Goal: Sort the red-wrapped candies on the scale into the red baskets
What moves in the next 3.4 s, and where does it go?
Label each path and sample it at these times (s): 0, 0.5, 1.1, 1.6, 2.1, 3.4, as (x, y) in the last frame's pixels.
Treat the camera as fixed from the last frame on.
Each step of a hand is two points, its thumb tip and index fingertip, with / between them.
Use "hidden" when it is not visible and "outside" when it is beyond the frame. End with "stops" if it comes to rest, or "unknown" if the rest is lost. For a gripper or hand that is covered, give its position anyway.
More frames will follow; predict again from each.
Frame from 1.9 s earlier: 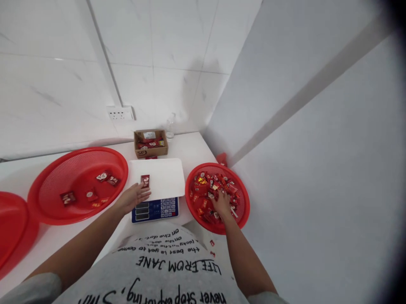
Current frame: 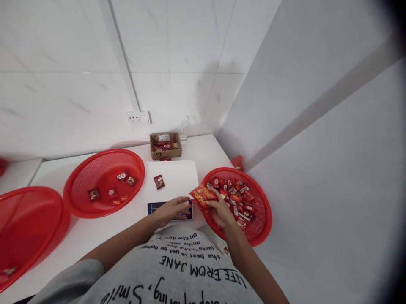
large orange-red snack packet: (203, 194) (185, 195) (174, 184) (175, 187) stops
red and white candy packet: (202, 205) (190, 208) (198, 205) (187, 202) (176, 197) (157, 196)
left hand: (190, 202)/(191, 200) (181, 196)/(183, 196) (170, 188)/(171, 190) (185, 204)/(185, 205) (170, 201)/(169, 205) (162, 196)/(164, 202)
right hand: (207, 203)/(209, 189) (189, 202)/(192, 189) (197, 205)/(202, 190) (180, 204)/(178, 191) (184, 228)/(178, 228) (186, 215)/(185, 221)

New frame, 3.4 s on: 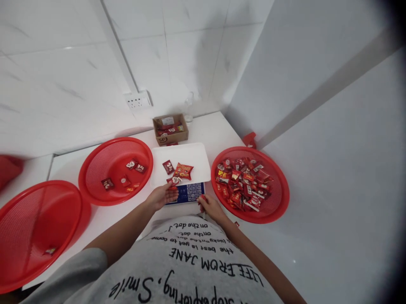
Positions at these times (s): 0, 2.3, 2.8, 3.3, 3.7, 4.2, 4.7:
right hand: (199, 197)/(199, 202) (211, 196)/(209, 193) (209, 195)/(207, 192) (209, 193)/(207, 190) (207, 195)/(206, 191) (215, 191)/(212, 188) (218, 193)/(215, 187)

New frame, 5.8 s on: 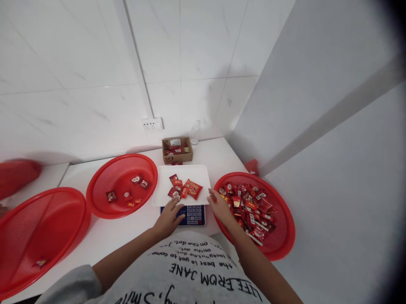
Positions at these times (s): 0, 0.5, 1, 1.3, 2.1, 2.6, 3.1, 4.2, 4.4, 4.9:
red plastic basket: (122, 186) (122, 186) (122, 186) (122, 186) (106, 171) (102, 171) (102, 171) (43, 196) (12, 237) (12, 237)
red plastic basket: (38, 236) (38, 236) (38, 236) (38, 236) (38, 236) (24, 251) (106, 244) (111, 221) (111, 221) (115, 202)
large orange-red snack packet: (193, 189) (193, 189) (199, 192) (188, 195) stops
left hand: (183, 214)/(184, 205) (189, 194)/(185, 181) (197, 200)/(195, 185) (183, 198)/(186, 185) (104, 197)/(97, 194) (101, 205)/(84, 200) (143, 207)/(141, 193) (98, 196)/(87, 193) (141, 203)/(134, 196) (144, 212)/(146, 195)
right hand: (208, 197)/(207, 189) (214, 219)/(214, 205) stops

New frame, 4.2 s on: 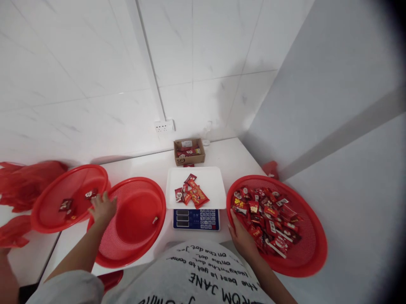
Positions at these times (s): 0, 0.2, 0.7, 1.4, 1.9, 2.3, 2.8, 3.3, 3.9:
red plastic basket: (70, 198) (46, 239) stops
red plastic basket: (128, 221) (127, 221) (132, 204) (127, 196) stops
red and white candy packet: (179, 195) (179, 195) (179, 195) (179, 195) (179, 195) (183, 194) (187, 192) (155, 178) (152, 200)
left hand: (116, 196)/(106, 193) (155, 205)/(148, 197) (158, 214)/(159, 197) (145, 206)/(147, 200) (180, 204)/(177, 190) (192, 198)/(191, 188) (190, 194)/(186, 193) (158, 176)/(155, 177) (202, 197)/(199, 180)

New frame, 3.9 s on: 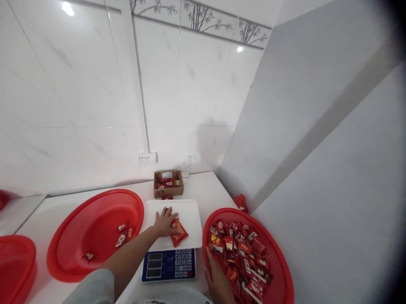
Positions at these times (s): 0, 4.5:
large orange-red snack packet: (178, 233) (113, 210)
left hand: (179, 234)/(177, 214) (173, 256)/(177, 239)

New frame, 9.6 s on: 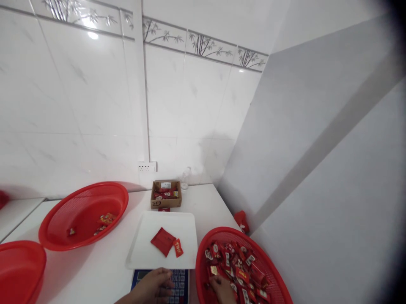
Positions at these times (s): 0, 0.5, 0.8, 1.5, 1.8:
left hand: (173, 270)/(170, 276) (184, 262)/(189, 275) (180, 257)/(190, 275) (181, 270)/(184, 252) (174, 264)/(179, 244)
right hand: (210, 277)/(212, 287) (181, 272)/(179, 277) (185, 257)/(183, 252) (201, 276)/(202, 265) (211, 292)/(213, 273)

